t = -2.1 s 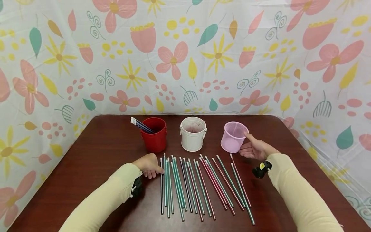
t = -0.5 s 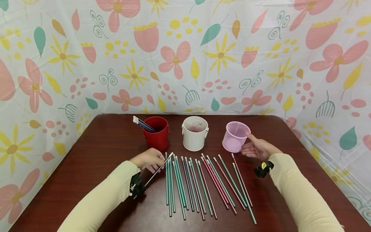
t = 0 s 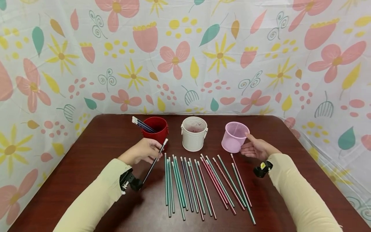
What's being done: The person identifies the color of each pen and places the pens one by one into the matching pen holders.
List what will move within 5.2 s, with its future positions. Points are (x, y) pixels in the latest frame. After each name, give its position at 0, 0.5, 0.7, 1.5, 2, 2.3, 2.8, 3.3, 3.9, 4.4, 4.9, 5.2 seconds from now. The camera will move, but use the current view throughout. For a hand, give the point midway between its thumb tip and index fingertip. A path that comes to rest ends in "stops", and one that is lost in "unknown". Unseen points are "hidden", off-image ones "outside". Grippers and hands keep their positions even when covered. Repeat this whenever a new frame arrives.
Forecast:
dark blue pencil: (154, 164) (145, 140) (140, 127) (138, 113) (143, 121) (145, 123) (144, 125) hidden hidden hidden hidden hidden
left hand: (168, 153) (151, 131) (144, 123) (141, 107) (146, 116) (150, 122) (152, 127) (149, 127) (150, 129) (172, 139) (188, 170) (191, 174)

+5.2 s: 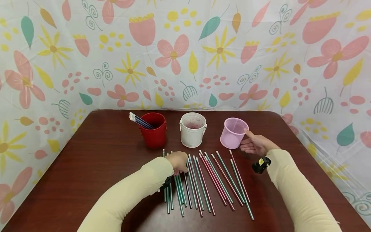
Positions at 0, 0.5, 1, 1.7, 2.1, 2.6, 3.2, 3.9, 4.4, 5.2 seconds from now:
dark blue pencil: (186, 180) (186, 183) (187, 169) (158, 116) (133, 98) (144, 121) hidden hidden hidden hidden
left hand: (189, 171) (190, 173) (193, 162) (164, 115) (144, 99) (151, 124) (150, 125) (156, 133) stops
right hand: (248, 137) (248, 137) (248, 137) (248, 137) (249, 137) (248, 136) (248, 136) (249, 137) (247, 155) (217, 161)

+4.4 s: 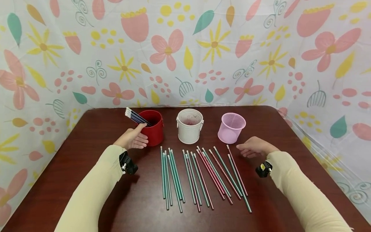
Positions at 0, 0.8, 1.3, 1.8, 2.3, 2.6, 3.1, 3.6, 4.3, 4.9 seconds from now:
red pencil: (203, 181) (203, 181) (204, 181) (203, 174) (198, 126) (217, 102) (260, 107) (247, 120) stops
right hand: (244, 149) (214, 156) (207, 161) (203, 155) (210, 110) (239, 85) (283, 99) (259, 114) (255, 126) (234, 151)

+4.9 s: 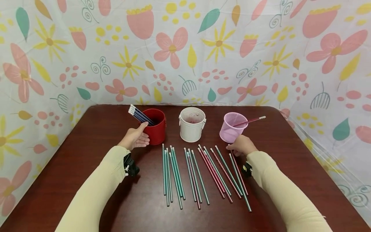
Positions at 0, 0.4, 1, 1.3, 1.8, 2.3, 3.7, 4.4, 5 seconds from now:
red pencil: (238, 169) (238, 169) (244, 168) (244, 164) (245, 153) (237, 136) (254, 122) (250, 125) (250, 124)
right hand: (236, 150) (235, 150) (236, 146) (237, 140) (244, 129) (255, 118) (276, 118) (266, 121) (257, 129)

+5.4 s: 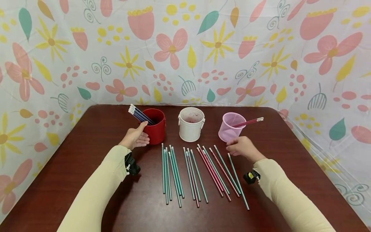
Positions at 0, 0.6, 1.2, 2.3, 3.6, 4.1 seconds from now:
red pencil: (224, 172) (224, 172) (223, 172) (227, 154) (259, 109) (255, 119)
right hand: (233, 148) (221, 158) (221, 160) (227, 138) (283, 106) (276, 115)

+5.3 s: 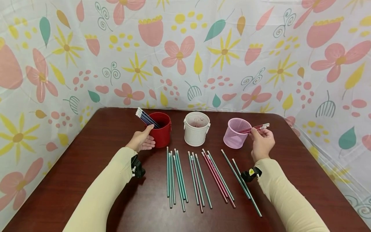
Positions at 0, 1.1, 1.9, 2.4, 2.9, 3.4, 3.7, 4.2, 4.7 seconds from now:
green pencil: (247, 188) (247, 187) (255, 174) (251, 168) (243, 157) (240, 132) (236, 131) (233, 128) (227, 119)
right hand: (263, 128) (244, 166) (247, 160) (247, 151) (245, 138) (252, 119) (248, 118) (248, 117) (244, 109)

